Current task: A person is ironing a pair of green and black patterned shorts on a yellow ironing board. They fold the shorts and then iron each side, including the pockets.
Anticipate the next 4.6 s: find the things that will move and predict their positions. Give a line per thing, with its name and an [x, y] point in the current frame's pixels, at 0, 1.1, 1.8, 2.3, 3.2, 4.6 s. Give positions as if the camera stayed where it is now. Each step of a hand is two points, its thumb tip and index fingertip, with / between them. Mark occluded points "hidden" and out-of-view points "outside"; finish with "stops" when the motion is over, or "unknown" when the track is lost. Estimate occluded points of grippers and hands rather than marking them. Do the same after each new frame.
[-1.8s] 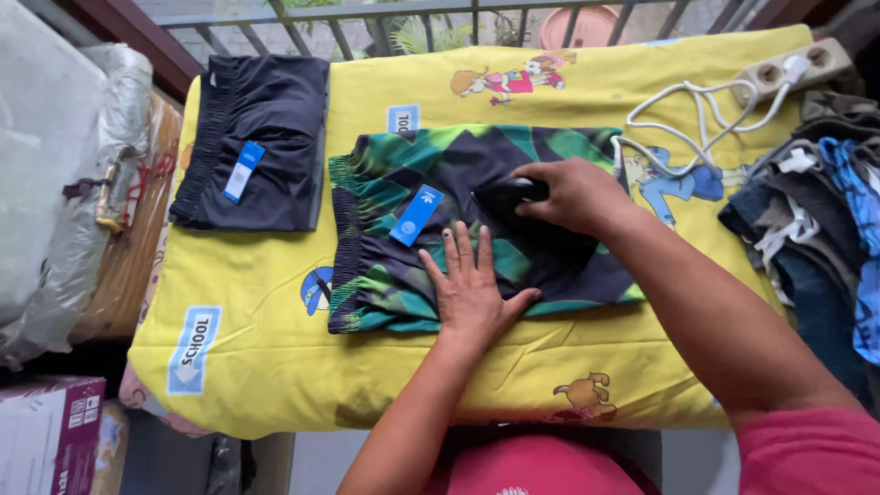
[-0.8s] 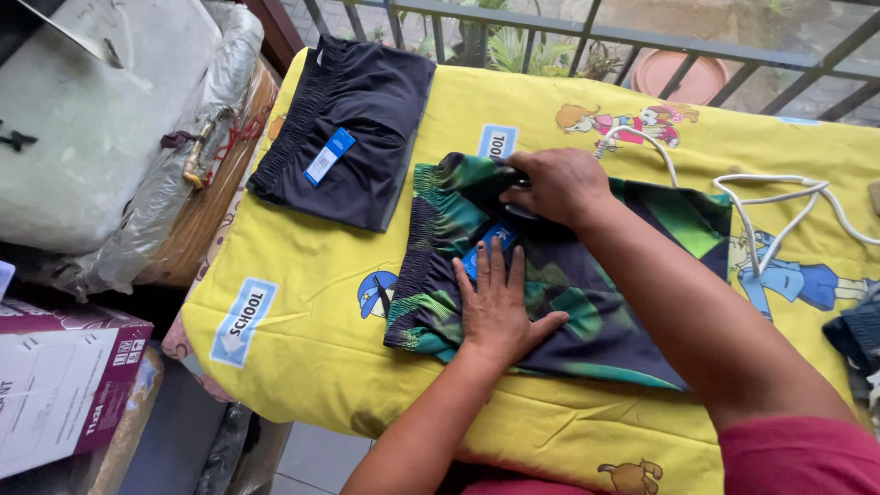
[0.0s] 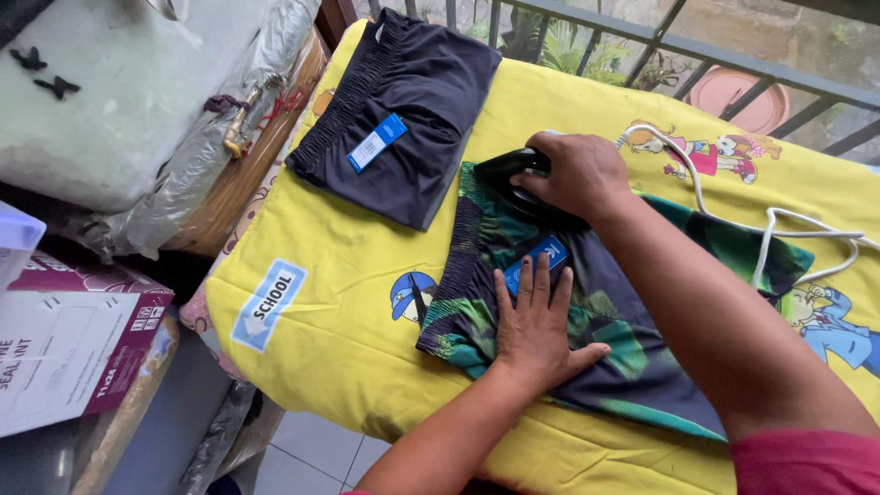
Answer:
black iron with white cord: [539, 187] [647, 229] [743, 317] [697, 398] [503, 355] [734, 408]
left hand: [605, 355]/[568, 271] [536, 315]/[483, 249] [540, 312]/[484, 248] [535, 314]/[480, 247] [346, 313]/[371, 244] [591, 385]/[582, 322]
right hand: [520, 180]/[530, 150] [615, 211]/[638, 193] [732, 279]/[765, 283] [666, 378]/[696, 363] [477, 352]/[503, 335] [710, 374]/[760, 379]

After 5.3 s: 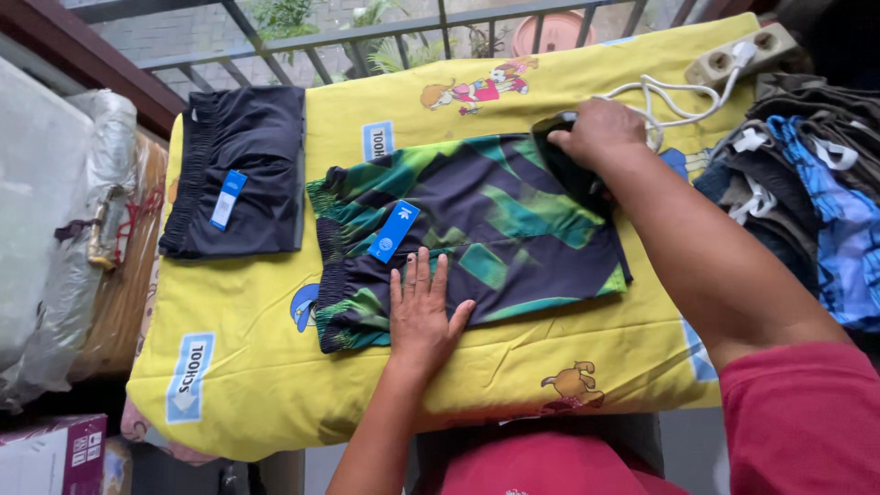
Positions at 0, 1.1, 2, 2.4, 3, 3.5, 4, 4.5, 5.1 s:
black iron with white cord: [577, 165] [642, 262] [569, 251] [546, 244] [487, 285] [391, 321] [456, 294] [590, 232] [575, 188]
left hand: [474, 305]/[443, 258] [447, 183]/[452, 190] [489, 304]/[455, 253] [481, 310]/[431, 235] [432, 337]/[396, 261] [309, 311]/[301, 273] [434, 293]/[426, 252] [496, 287]/[485, 255] [445, 193]/[432, 187]
right hand: [553, 133]/[584, 124] [613, 227]/[651, 232] [547, 237]/[571, 222] [517, 230]/[543, 212] [486, 288]/[491, 267] [397, 331]/[409, 304] [434, 298]/[449, 272] [567, 197]/[602, 197] [558, 154]/[584, 155]

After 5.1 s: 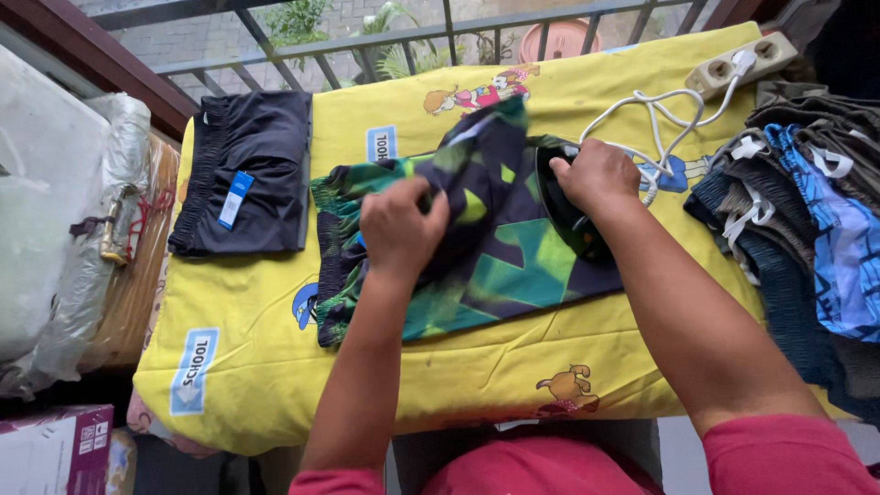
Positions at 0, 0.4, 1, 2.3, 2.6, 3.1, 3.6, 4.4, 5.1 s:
black iron with white cord: [573, 195] [565, 201] [516, 200] [396, 174] [510, 176] [617, 169] [659, 159] stops
left hand: [444, 199]/[433, 193] [481, 221]/[468, 222] [469, 269]/[449, 229] [384, 259]/[350, 238] [384, 259]/[351, 239] [384, 259]/[353, 240] [395, 266]/[369, 242] [528, 316]/[521, 281] [603, 298]/[592, 272]
right hand: [557, 162]/[584, 163] [543, 171]/[571, 167] [489, 200]/[506, 185] [369, 170]/[387, 154] [473, 160]/[506, 150] [592, 132]/[628, 133] [499, 240]/[510, 204] [555, 153]/[567, 130] [560, 152]/[557, 124]

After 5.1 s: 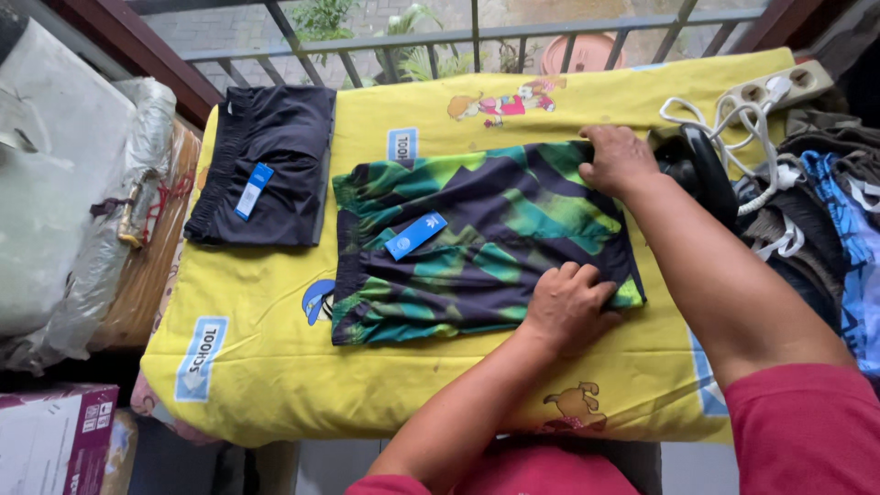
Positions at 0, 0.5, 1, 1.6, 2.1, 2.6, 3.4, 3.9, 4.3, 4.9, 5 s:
green and black patterned shorts: [484, 242] [484, 242] [485, 234] [481, 182] [485, 187] [481, 223] [482, 142] [480, 203] [489, 227] stops
left hand: [619, 315]/[610, 288] [479, 344]/[475, 306] [422, 306]/[434, 289] [361, 184]/[374, 169] [372, 193]/[382, 184] [423, 251]/[423, 226] [409, 150]/[410, 126] [399, 261]/[418, 236] [411, 221]/[394, 209] [459, 220]/[435, 185] [463, 225]/[435, 188]
right hand: [584, 163]/[583, 134] [492, 166]/[488, 147] [496, 155]/[500, 151] [541, 98]/[538, 95] [536, 112]/[539, 114] [542, 236]/[541, 221] [559, 114]/[563, 108] [571, 241]/[556, 226] [547, 185]/[566, 170] [512, 214]/[528, 174] [517, 210]/[532, 171]

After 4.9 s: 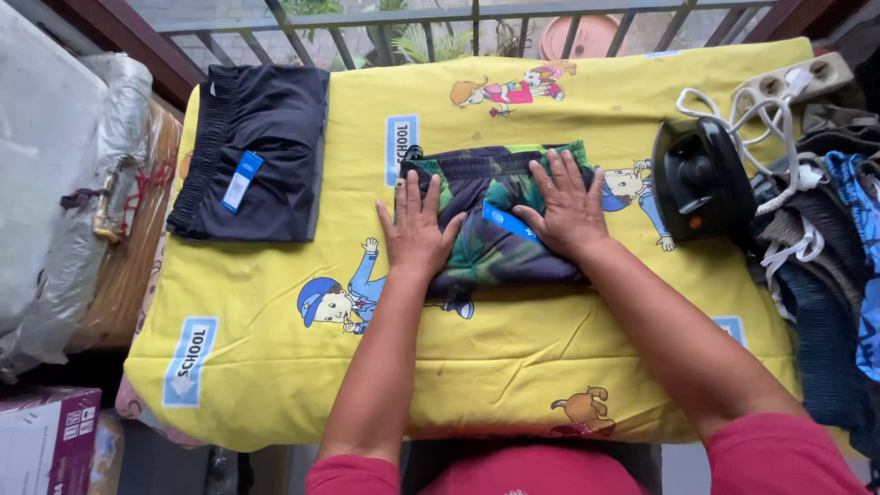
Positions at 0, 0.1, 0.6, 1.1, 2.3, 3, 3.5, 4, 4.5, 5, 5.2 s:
black iron with white cord: [701, 179] [701, 179] [683, 184] [570, 221] [541, 195] [433, 187] [493, 179] [569, 213] [549, 279] [399, 297] [412, 295]
left hand: [462, 215]/[436, 177] [466, 219]/[435, 180] [518, 260]/[473, 195] [513, 259]/[468, 196] [475, 266]/[415, 221] [475, 266]/[406, 219] [475, 265]/[408, 221] [476, 265]/[411, 224] [386, 246]/[362, 216] [282, 286]/[278, 248] [329, 258]/[323, 223]
right hand: [517, 208]/[533, 166] [522, 205]/[538, 163] [678, 159]/[708, 125] [572, 204]/[569, 162] [560, 187]/[554, 137] [442, 180]/[435, 148] [483, 174]/[498, 144] [548, 171]/[586, 165] [551, 262]/[555, 223] [388, 281]/[402, 257] [399, 274]/[417, 250]

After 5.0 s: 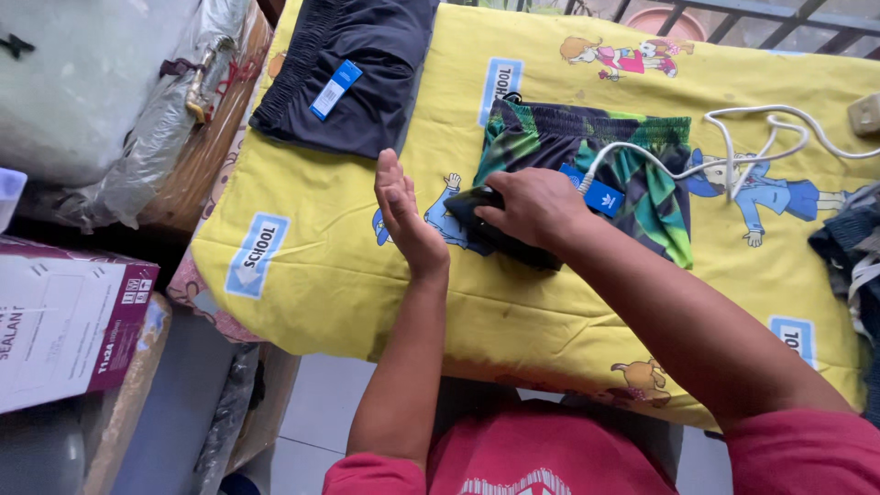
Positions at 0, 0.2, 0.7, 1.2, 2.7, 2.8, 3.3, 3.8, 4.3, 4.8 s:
green and black patterned shorts: [586, 184] [586, 184] [586, 184] [586, 184] [578, 194] [577, 189] [636, 95] [581, 186] [576, 218] [574, 196]
black iron with white cord: [503, 226] [511, 228] [505, 156] [619, 251] [800, 168] stops
left hand: [387, 191]/[381, 156] [438, 174]/[430, 142] [456, 190]/[448, 163] [544, 203]/[509, 159] [513, 130]/[493, 125] [508, 127]/[494, 127] [546, 54]/[551, 28] [495, 209]/[508, 207] [543, 132]/[485, 159] [565, 173]/[547, 117]
right hand: [481, 213]/[496, 194] [491, 210]/[509, 192] [490, 111]/[506, 88] [591, 236]/[583, 200] [654, 145]/[679, 140] [650, 146]/[665, 141] [743, 64]/[766, 62] [669, 240]/[663, 231] [663, 160]/[691, 157] [601, 181]/[628, 148]

